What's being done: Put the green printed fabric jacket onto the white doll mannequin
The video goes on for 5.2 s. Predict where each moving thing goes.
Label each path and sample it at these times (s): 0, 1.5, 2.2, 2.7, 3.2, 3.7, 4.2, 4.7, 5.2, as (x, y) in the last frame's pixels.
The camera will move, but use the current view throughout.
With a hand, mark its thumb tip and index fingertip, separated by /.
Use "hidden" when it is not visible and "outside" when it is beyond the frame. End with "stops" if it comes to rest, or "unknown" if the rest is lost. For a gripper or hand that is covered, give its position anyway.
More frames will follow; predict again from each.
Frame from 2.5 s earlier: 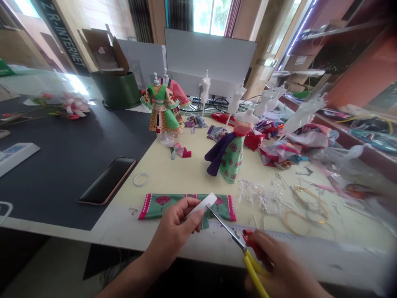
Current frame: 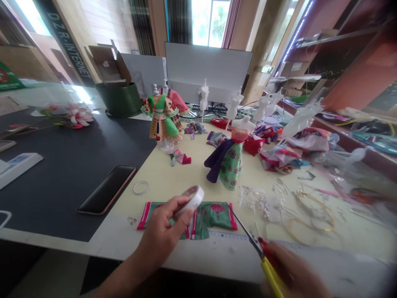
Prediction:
white double-sided tape roll: (190, 201) (178, 181) stops
scissors with red and yellow handles: (262, 256) (257, 262) (284, 222) (254, 170) stops
small piece of double-sided tape: hidden hidden hidden hidden hidden hidden hidden (232, 228) (229, 184)
left hand: (194, 208)/(195, 200) (216, 223)/(216, 229) (213, 208)/(210, 215) (211, 216)/(213, 221) (215, 222)/(218, 226) (218, 230)/(219, 237) (220, 234)/(220, 241) (227, 227)/(226, 234) (230, 183)/(228, 187)
right hand: (262, 273)/(259, 248) (264, 272)/(263, 252) (286, 231)/(286, 216) (254, 172)/(256, 166) (252, 174)/(250, 168) (242, 252)/(236, 247) (240, 247)/(240, 253) (237, 226)/(240, 229) (231, 183)/(231, 186)

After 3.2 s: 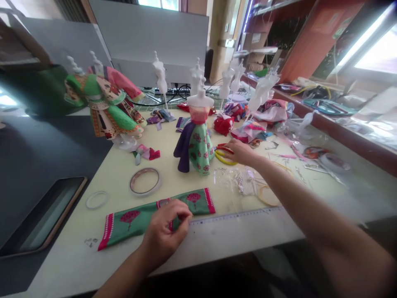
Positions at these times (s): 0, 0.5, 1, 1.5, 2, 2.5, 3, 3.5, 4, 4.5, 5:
small piece of double-sided tape: hidden hidden hidden (205, 217) (196, 172) (195, 176) (197, 180) (197, 179) (197, 182) (197, 177) (197, 181)
left hand: (187, 216)/(190, 221) (191, 224)/(192, 231) (194, 226)/(195, 234) (199, 218)/(199, 226) (196, 172)/(196, 176) (194, 175)/(194, 180) (195, 179)/(196, 185) stops
right hand: (224, 155)/(222, 149) (220, 235)/(215, 231) (217, 231)/(218, 236) (210, 214)/(214, 215) (196, 171)/(198, 174) (196, 173)/(196, 177) (197, 174)/(197, 181) stops

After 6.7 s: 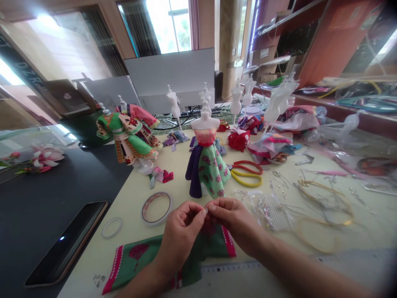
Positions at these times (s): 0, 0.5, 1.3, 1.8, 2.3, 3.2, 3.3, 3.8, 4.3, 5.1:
right hand: (209, 206)/(208, 215) (208, 208)/(207, 215) (205, 214)/(206, 214) (204, 213)/(205, 214) (208, 213)/(207, 215) (207, 209)/(206, 213) (207, 210)/(206, 214) (207, 210)/(205, 213) (207, 212)/(205, 215) (213, 212)/(210, 217)

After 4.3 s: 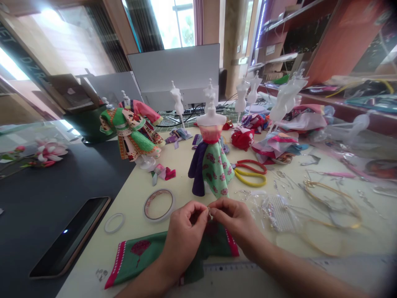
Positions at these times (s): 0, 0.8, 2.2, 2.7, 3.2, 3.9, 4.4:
right hand: (211, 210)/(208, 213) (216, 211)/(213, 216) (218, 207)/(216, 214) (216, 207)/(215, 213) (212, 209)/(212, 215) stops

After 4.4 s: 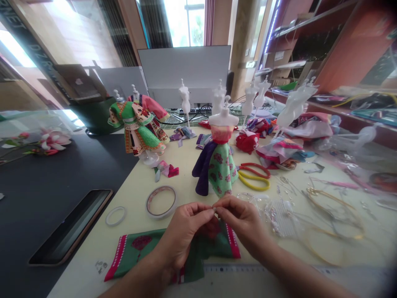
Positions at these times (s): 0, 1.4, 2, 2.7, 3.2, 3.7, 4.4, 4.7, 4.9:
right hand: (217, 209)/(214, 213) (215, 210)/(212, 213) (216, 209)/(212, 213) (215, 210)/(212, 212) (218, 209)/(218, 215) (218, 212)/(217, 218) (217, 214)/(218, 220) (217, 214)/(218, 220) (216, 211)/(217, 217)

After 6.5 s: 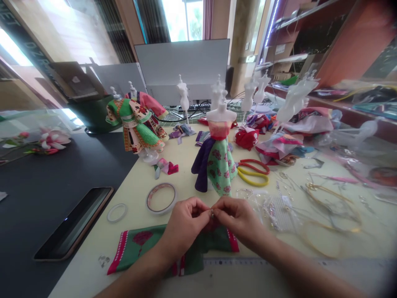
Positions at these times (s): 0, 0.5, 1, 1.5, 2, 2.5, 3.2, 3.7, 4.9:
small piece of double-sided tape: (212, 212) (212, 213) (212, 213) (213, 213) (212, 211) (215, 204) (213, 201) (215, 205) (215, 205)
left hand: (214, 212)/(211, 215) (213, 212)/(210, 215) (213, 212)/(211, 213) (214, 211)/(213, 213) (216, 207)/(212, 213) (219, 208)/(219, 203) (212, 200)/(213, 203) (219, 204)/(218, 208) (216, 205)/(219, 204)
right hand: (215, 211)/(213, 219) (215, 212)/(212, 218) (217, 212)/(215, 218) (216, 211)/(215, 218) (215, 211)/(214, 218) (216, 203)/(217, 213) (221, 202)/(219, 204) (221, 209)/(215, 210) (221, 206)/(215, 209)

